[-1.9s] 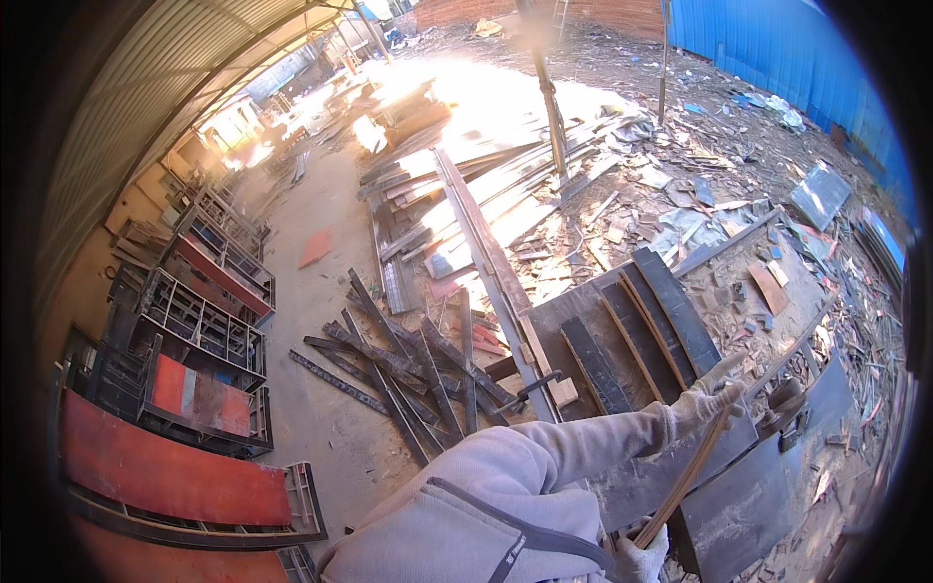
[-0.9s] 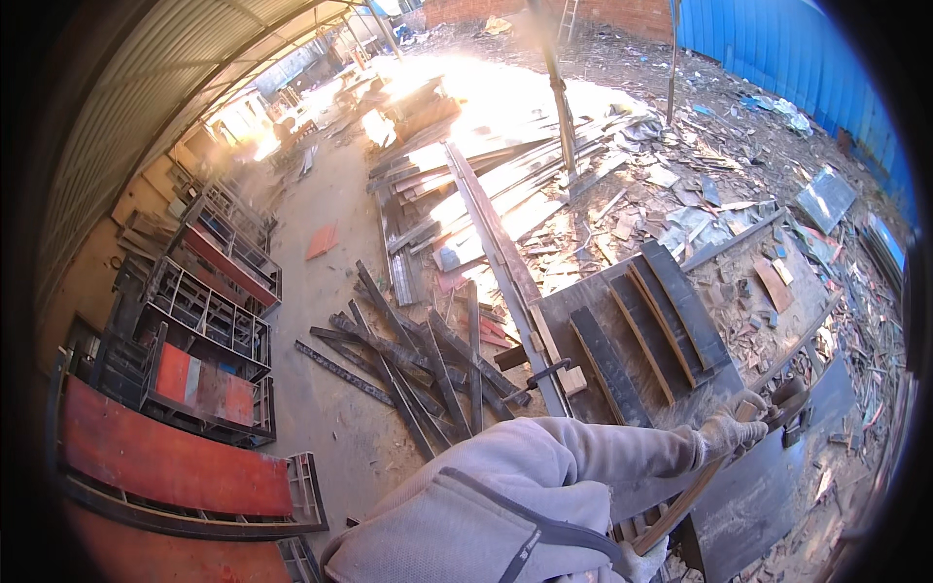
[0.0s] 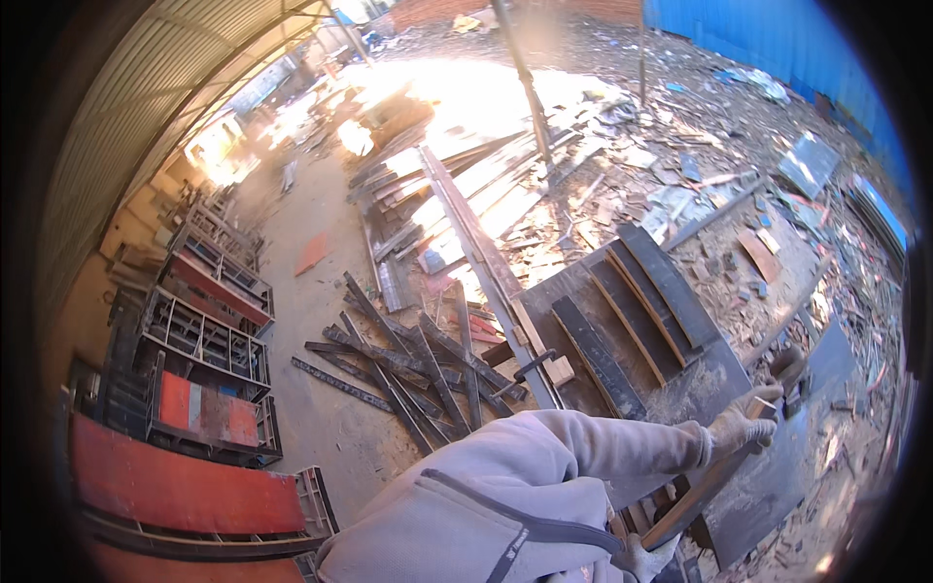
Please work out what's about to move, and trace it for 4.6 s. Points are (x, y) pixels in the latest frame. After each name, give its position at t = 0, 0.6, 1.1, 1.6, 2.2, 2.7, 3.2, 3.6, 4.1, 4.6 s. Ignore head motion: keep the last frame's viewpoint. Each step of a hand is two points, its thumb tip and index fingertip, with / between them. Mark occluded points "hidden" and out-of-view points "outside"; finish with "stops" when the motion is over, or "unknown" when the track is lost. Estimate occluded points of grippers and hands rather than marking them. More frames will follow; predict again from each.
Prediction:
pair of worn black plywood strips: (709, 484) (723, 496) (719, 497) (732, 474) (739, 468) (742, 463) (736, 495) (727, 483) (734, 476) (736, 473)
left hand: (770, 428)/(775, 395) (739, 503)/(740, 492) (726, 480)/(710, 487) (736, 457)/(722, 464) (741, 450)/(727, 456) (745, 446)/(731, 451) (746, 448)/(743, 473) (741, 452)/(730, 464) (746, 447)/(732, 457) (749, 444)/(736, 451)
right hand: (634, 533)/(667, 515) (626, 545)/(656, 543) (656, 546)/(677, 551) (685, 522)/(706, 529) (693, 516)/(713, 522) (696, 512)/(716, 518) (695, 543)/(685, 523) (673, 533)/(704, 539) (684, 534)/(707, 537) (688, 526)/(709, 531)

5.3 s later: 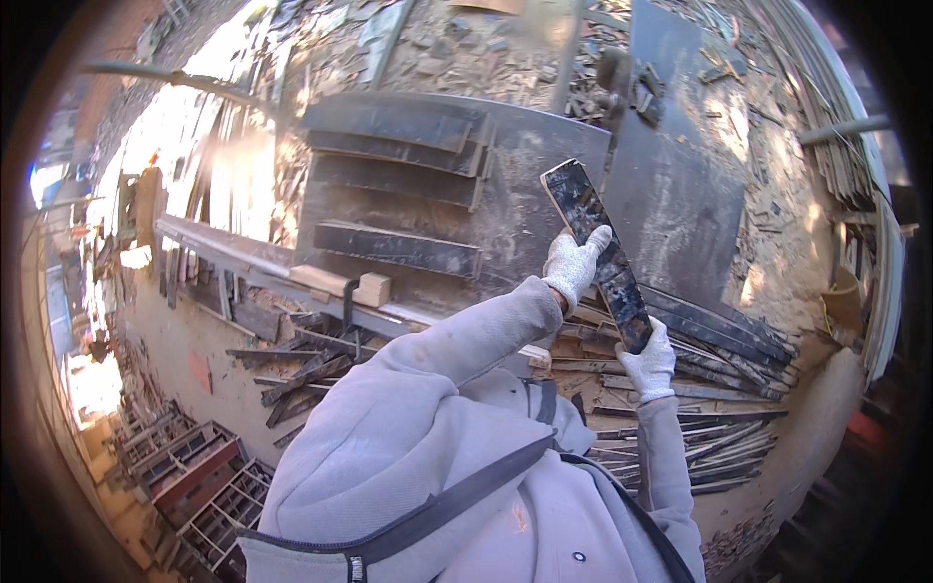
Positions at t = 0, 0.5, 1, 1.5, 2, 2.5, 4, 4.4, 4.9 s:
pair of worn black plywood strips: (601, 255) (383, 252) (381, 241) stops
pair of black plywood strips: (394, 178) (394, 178) (394, 178) (385, 210) (481, 256) (516, 285) (546, 291) (582, 316) (616, 310)
left hand: (601, 228)/(581, 238) (366, 238)/(361, 255) (381, 201)/(345, 214) (418, 206)/(399, 204) (418, 194)/(383, 137) (463, 188)/(453, 121) (564, 217)/(538, 148) (618, 273)/(602, 171) (585, 202)/(616, 202)
right hand: (616, 344)/(642, 315) (462, 280)/(454, 232) (474, 212)/(502, 189) (474, 277)/(496, 211) (541, 370)/(539, 324) (545, 385)/(557, 372) (543, 403)/(559, 355) (549, 411)/(572, 366) (611, 400)/(584, 363)

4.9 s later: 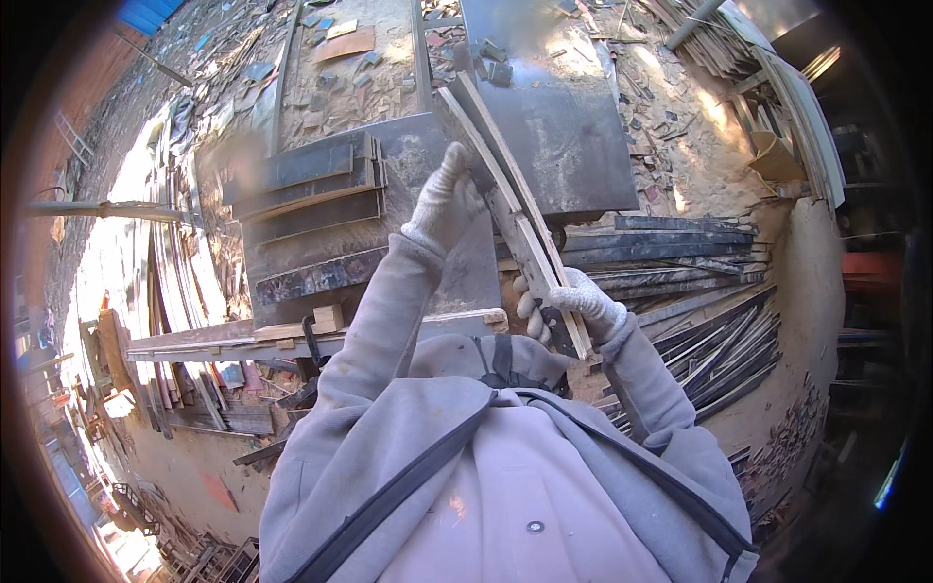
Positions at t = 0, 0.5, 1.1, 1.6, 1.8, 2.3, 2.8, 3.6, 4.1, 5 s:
pair of black plywood strips: (518, 219) (501, 185) (514, 201) (518, 200) (518, 199) (517, 200) (536, 200) (526, 168) (519, 163) (533, 187)
left hand: (450, 147)/(487, 146) (459, 155)/(496, 152) (541, 191)/(534, 185) (544, 189)/(543, 188) (541, 185)/(543, 186) (533, 177)/(539, 182) (528, 171)/(530, 188) (517, 146)/(517, 159) (507, 139)/(505, 151) (513, 153)/(517, 172)
right hand: (553, 295)/(522, 286) (516, 293)/(558, 253) (520, 321)/(549, 272) (524, 323)/(558, 276) (522, 321)/(559, 278) (525, 315)/(562, 277) (556, 280)/(581, 258) (552, 231)/(573, 212) (545, 223)/(563, 202) (559, 257)/(584, 228)

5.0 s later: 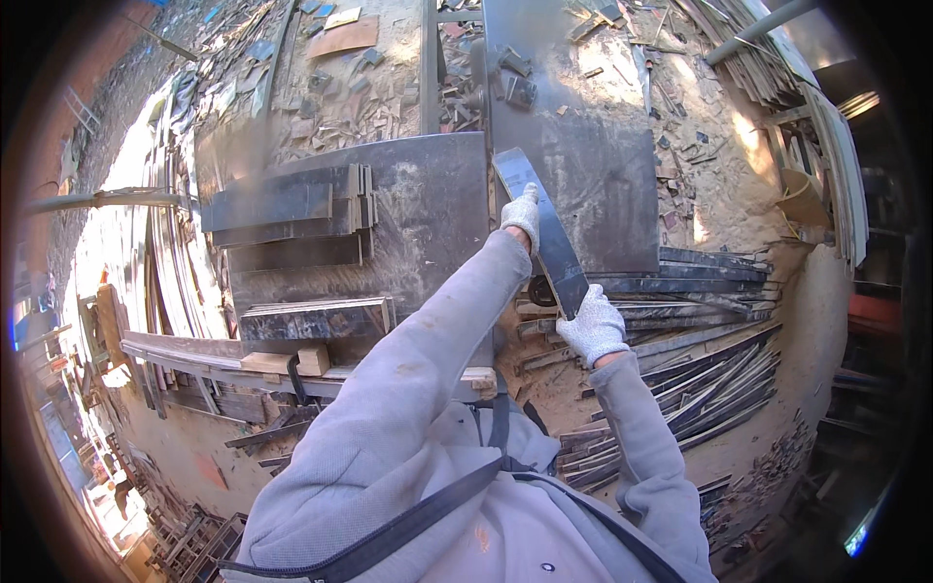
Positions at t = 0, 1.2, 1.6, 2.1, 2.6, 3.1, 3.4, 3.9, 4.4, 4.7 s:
pair of black plywood strips: (544, 235) (536, 257) (361, 281) (323, 282) stops
pair of black plywood strips: (296, 255) (296, 255) (296, 255) (296, 255) (312, 247) (336, 303) (439, 286) (525, 317) (520, 290) (525, 281)
left hand: (527, 183)/(529, 201) (542, 226)/(521, 237) (364, 315)/(374, 322) (263, 291)/(238, 297) (258, 251)/(249, 249) (272, 285)/(271, 262) (460, 274)/(438, 238) (565, 347)/(552, 292) (541, 291)/(540, 255) (541, 268)/(538, 236)
right hand: (561, 322)/(594, 290) (564, 350)/(584, 315) (452, 307)/(441, 261) (367, 274)/(369, 261) (381, 236)/(407, 226) (476, 310)/(468, 302) (511, 395)/(521, 337) (514, 403)/(541, 356) (520, 396)/(546, 344) (531, 386)/(555, 348)

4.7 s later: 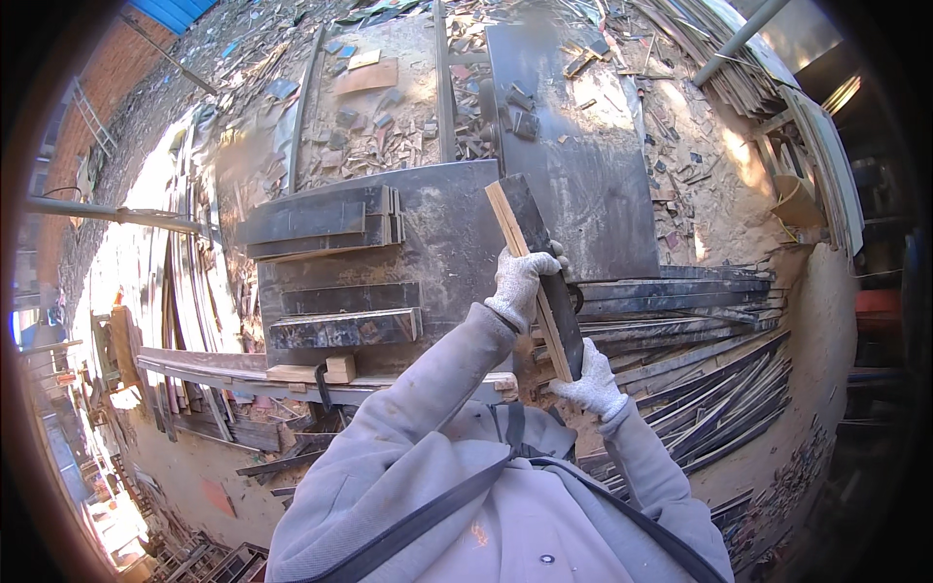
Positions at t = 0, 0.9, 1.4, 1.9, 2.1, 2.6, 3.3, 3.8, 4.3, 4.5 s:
pair of black plywood strips: (539, 280) (547, 252) (547, 237) (547, 226) (544, 216) (564, 268) (555, 238) (552, 231) (548, 257) (466, 274)
left hand: (553, 266)/(548, 241) (539, 228)/(538, 238) (539, 213)/(533, 223) (539, 206)/(532, 217) (536, 192)/(527, 206) (545, 218)/(561, 232) (545, 201)/(545, 217) (539, 197)/(541, 211) (544, 230)/(535, 245) (469, 276)/(442, 285)
right hand: (551, 383)/(570, 349) (565, 334)/(589, 311) (567, 310)/(595, 281) (567, 301)/(589, 278) (558, 290)/(583, 269) (587, 326)/(559, 319) (581, 319)/(604, 291) (577, 311)/(602, 283) (580, 345)/(598, 317) (547, 330)/(546, 297)

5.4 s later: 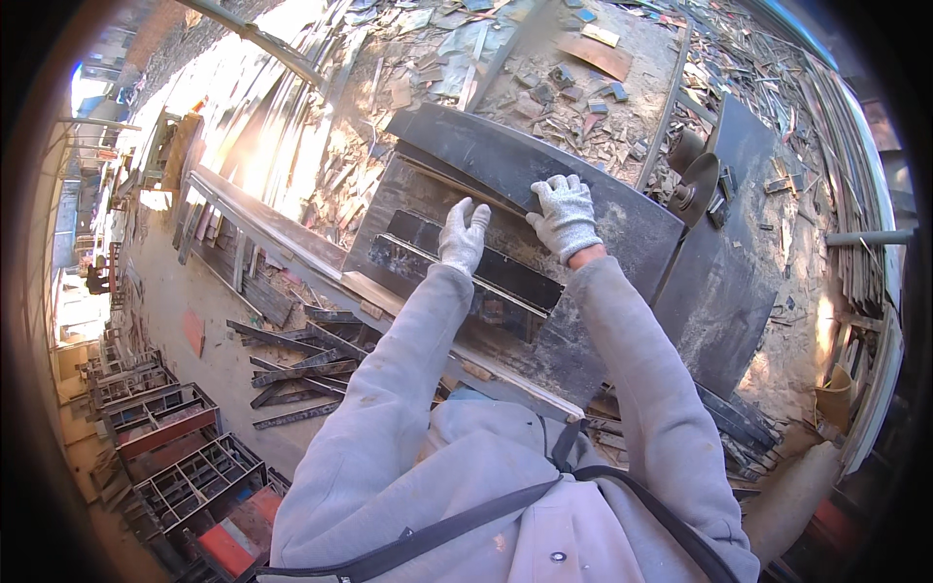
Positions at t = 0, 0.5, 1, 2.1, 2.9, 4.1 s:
pair of dark gray plywood strips: (488, 160) (485, 195) (631, 325) (682, 365) (680, 320) (692, 356)
left hand: (484, 208)/(467, 201) (485, 185)/(478, 192) (656, 337)/(650, 316) (693, 367)/(696, 361) (680, 285)/(670, 295) (682, 291)/(695, 319)
right hand: (532, 217)/(537, 190) (548, 252)/(559, 222) (591, 436)/(622, 394) (618, 443)/(643, 426) (656, 396)/(682, 386) (673, 435)/(652, 413)

